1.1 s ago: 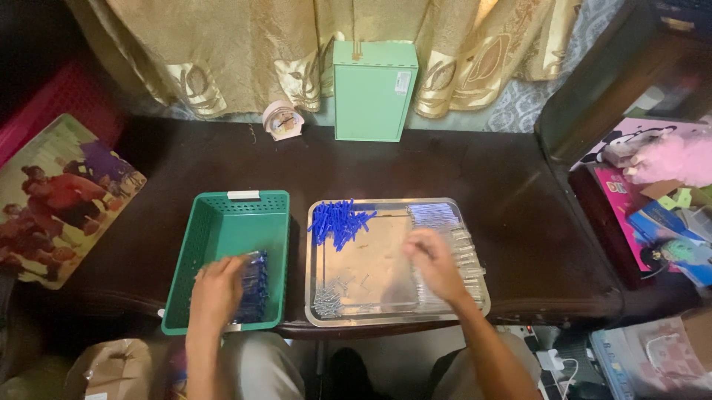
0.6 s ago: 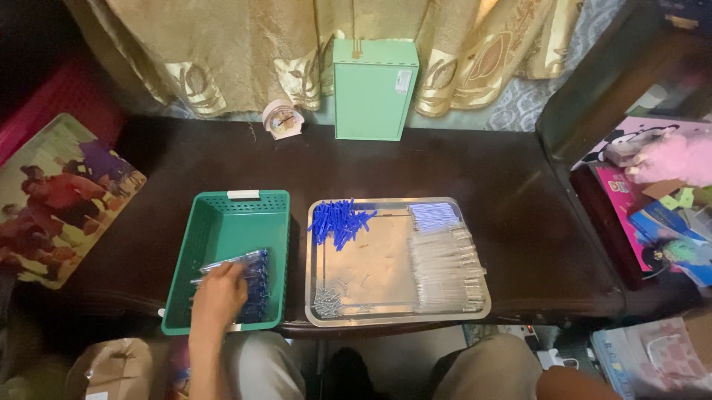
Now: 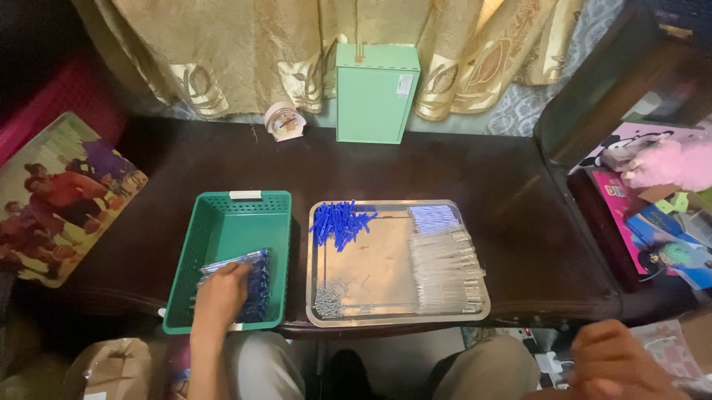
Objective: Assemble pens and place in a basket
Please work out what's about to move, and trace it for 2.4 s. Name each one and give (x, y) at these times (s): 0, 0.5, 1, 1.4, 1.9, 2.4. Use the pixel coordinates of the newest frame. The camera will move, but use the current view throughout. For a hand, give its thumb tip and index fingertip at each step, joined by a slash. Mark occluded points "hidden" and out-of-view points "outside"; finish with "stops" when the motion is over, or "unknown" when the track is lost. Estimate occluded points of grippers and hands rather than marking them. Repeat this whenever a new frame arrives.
left hand: (241, 276)/(248, 266) (237, 283)/(243, 270) (335, 249)/(342, 236) (441, 268)/(445, 251) (450, 268)/(451, 257) (449, 268)/(449, 256)
right hand: (579, 366)/(586, 345) (518, 253)/(515, 248) (494, 226)/(492, 221) (496, 229)/(494, 235) (501, 230)/(499, 239) (505, 231)/(502, 238)

